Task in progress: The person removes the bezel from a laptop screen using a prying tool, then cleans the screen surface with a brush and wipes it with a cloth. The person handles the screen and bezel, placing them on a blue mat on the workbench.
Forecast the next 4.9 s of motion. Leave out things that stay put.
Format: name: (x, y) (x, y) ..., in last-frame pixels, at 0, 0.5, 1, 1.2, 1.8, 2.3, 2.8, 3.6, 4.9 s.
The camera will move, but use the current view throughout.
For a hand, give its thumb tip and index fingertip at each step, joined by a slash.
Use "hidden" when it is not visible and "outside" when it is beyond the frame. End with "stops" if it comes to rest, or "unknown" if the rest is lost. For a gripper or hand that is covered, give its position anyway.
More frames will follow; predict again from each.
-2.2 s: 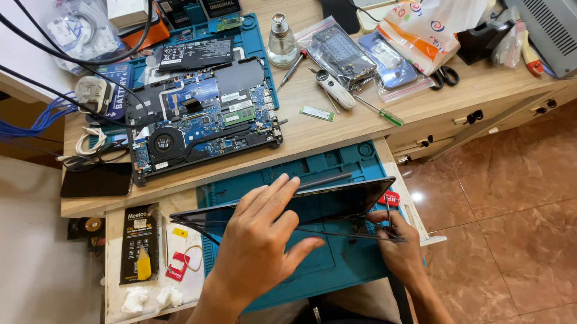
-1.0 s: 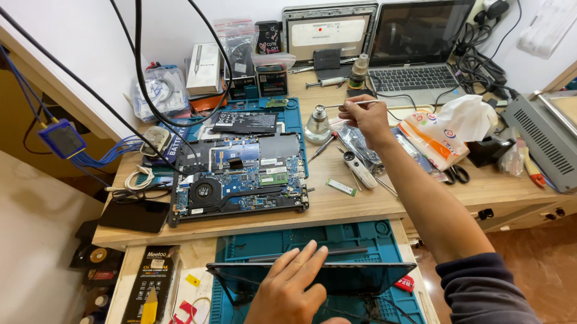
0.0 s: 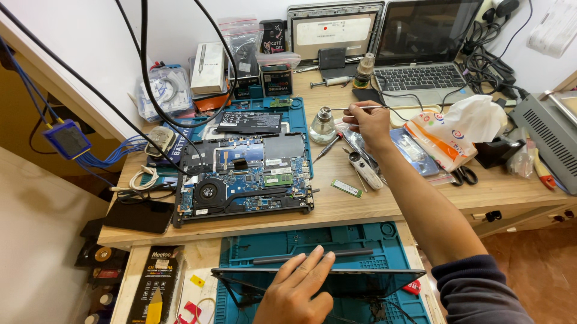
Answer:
thin metal prying tool: (357, 108) (356, 110) (358, 109) (358, 109) (380, 121) outside outside (388, 322) (378, 320)
left hand: (341, 302)/(323, 311) (343, 304)/(324, 312) (343, 305)/(324, 313) (343, 306)/(325, 313) outside/(326, 323) outside/(323, 313) outside/(325, 314) outside/(327, 310) outside/(329, 309)
right hand: (351, 110)/(352, 112) (351, 112)/(352, 115) (351, 112)/(352, 114) (350, 113)/(352, 111) (380, 122)/(375, 126) outside outside (379, 322)/(371, 312) (364, 314)/(356, 305)

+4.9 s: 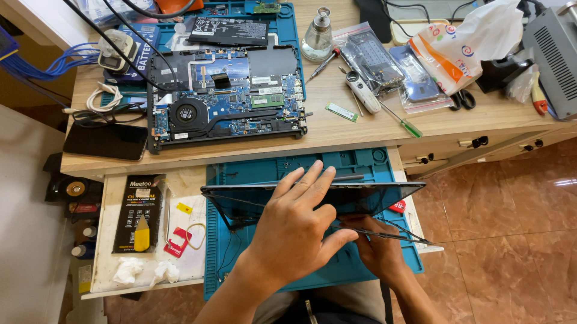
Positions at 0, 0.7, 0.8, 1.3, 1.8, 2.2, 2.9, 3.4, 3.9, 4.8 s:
thin metal prying tool: (368, 236) (368, 234) (366, 239) (360, 260) (362, 262) (387, 247) (366, 237) (352, 231) (355, 227) (360, 235)
left hand: (357, 241)/(329, 226) (359, 238)/(329, 226) (360, 238)/(331, 226) (360, 238)/(330, 227) (360, 239)/(330, 227) (360, 239)/(329, 228) (363, 236)/(332, 224) (363, 237)/(332, 226) (363, 232)/(335, 221) (364, 230)/(334, 223)
right hand: (355, 232)/(348, 224) (354, 231)/(346, 229) (351, 231)/(343, 226) (352, 249)/(341, 245) (353, 252)/(341, 247) (371, 240)/(364, 237) (354, 232)/(345, 230) (342, 231)/(339, 227) (343, 228)/(345, 224) (343, 230)/(343, 231)

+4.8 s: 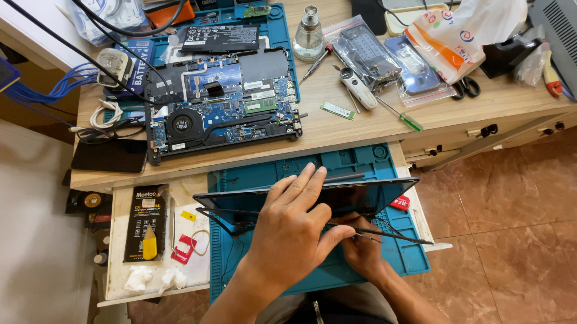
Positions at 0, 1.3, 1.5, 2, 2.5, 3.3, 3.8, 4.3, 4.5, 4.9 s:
black laptop screen panel: (325, 197) (325, 209) (328, 207) (325, 208) (326, 204) (326, 205) (326, 206) (326, 200) stops
black plastic screen bezel: (328, 224) (328, 227) (329, 231) hidden hidden hidden (330, 225) (326, 228) (327, 229) (326, 236)
thin metal prying tool: (361, 235) outside outside outside outside outside outside (438, 183) (473, 289) (402, 257)
left hand: (354, 234)/(324, 227) (353, 242)/(323, 231) (357, 242)/(323, 231) (330, 220)/(330, 208) (331, 215)/(328, 207) (339, 221)/(324, 228) (357, 235)/(320, 230) (353, 239)/(323, 232) (354, 241)/(322, 235) (353, 247)/(318, 239)
right hand: (343, 231)/(343, 232) (572, 165)/outside (388, 1)/outside outside (336, 2)/outside (341, 4)/(347, 8) outside outside (472, 301)/(474, 290) (384, 251)/(382, 254)

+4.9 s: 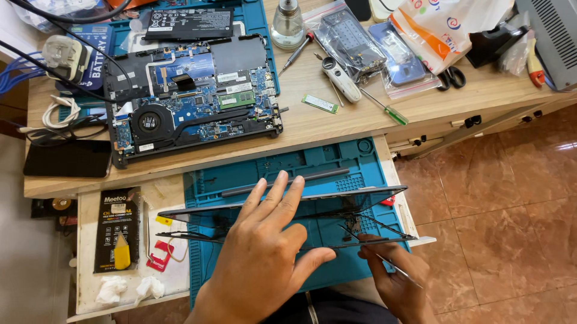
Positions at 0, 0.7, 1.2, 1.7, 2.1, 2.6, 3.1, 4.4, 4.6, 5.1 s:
black plastic screen bezel: (305, 248) (306, 244) (305, 243) (307, 239) (309, 236) (311, 230) stops
thin metal prying tool: (386, 260) (376, 247) (366, 242) (340, 232) (338, 230) (340, 228) (329, 258) hidden hidden hidden
left hand: (334, 260)/(297, 252) (334, 258)/(299, 244) (334, 256)/(300, 244) (332, 250)/(302, 236) (334, 246)/(305, 233) (335, 239)/(305, 231) stops
right hand: (367, 255)/(366, 258) (357, 241)/(352, 231) (350, 239)/(346, 229) (326, 237)/(324, 232) (322, 234)/(321, 231) (325, 230)/(317, 228) (325, 248)/(321, 247) (321, 234)/(312, 231) (319, 236)/(318, 241) (317, 234)/(311, 229)

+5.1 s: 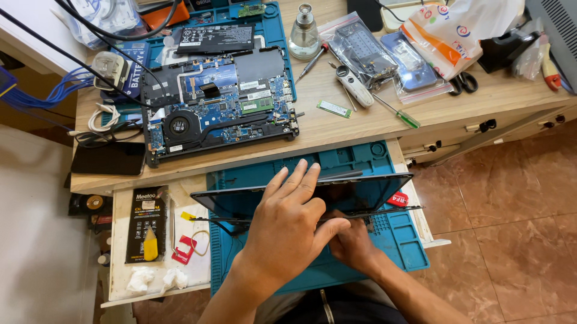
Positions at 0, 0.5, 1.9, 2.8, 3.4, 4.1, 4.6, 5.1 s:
black laptop screen panel: (321, 195) (321, 196) (305, 187) (306, 191) (304, 212) (310, 220) (305, 224) (305, 217)
black plastic screen bezel: (323, 218) (323, 218) (305, 187) (306, 193) (304, 214) (310, 220) (305, 224) (305, 217)
thin metal prying tool: hidden hidden (390, 193) (398, 196) (382, 215) (332, 120) (317, 109) (318, 109)
left hand: (350, 228)/(321, 223) (349, 228)/(321, 225) (322, 182)/(300, 176) (318, 161)/(303, 154) (312, 182)/(304, 171) (314, 192)/(308, 165) (250, 275)/(248, 256) (269, 283)/(262, 271)
right hand: (330, 231)/(325, 226) (330, 232)/(325, 229) (374, 215)/(385, 199) (383, 228)/(388, 215) (380, 239)/(383, 236) (348, 134)/(337, 126) (318, 146)/(318, 133) (358, 261)/(356, 248)

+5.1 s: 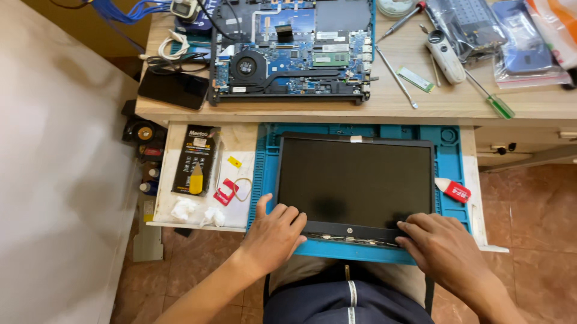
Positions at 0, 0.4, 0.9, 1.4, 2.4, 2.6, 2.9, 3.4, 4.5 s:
left hand: (304, 242)/(300, 229) (364, 252)/(368, 228) (404, 259)/(401, 242) (387, 260)/(372, 237) (379, 256)/(367, 236) (379, 257)/(362, 235) (378, 258)/(358, 235) (378, 253)/(360, 234) (373, 249)/(360, 234)
right hand: (401, 243)/(401, 230) (406, 246)/(411, 239) (410, 251)/(414, 242) (410, 248)/(411, 239) (393, 252)/(397, 240) (391, 252)/(396, 239) (392, 252)/(396, 239) (391, 255)/(395, 231) (365, 249)/(371, 229)

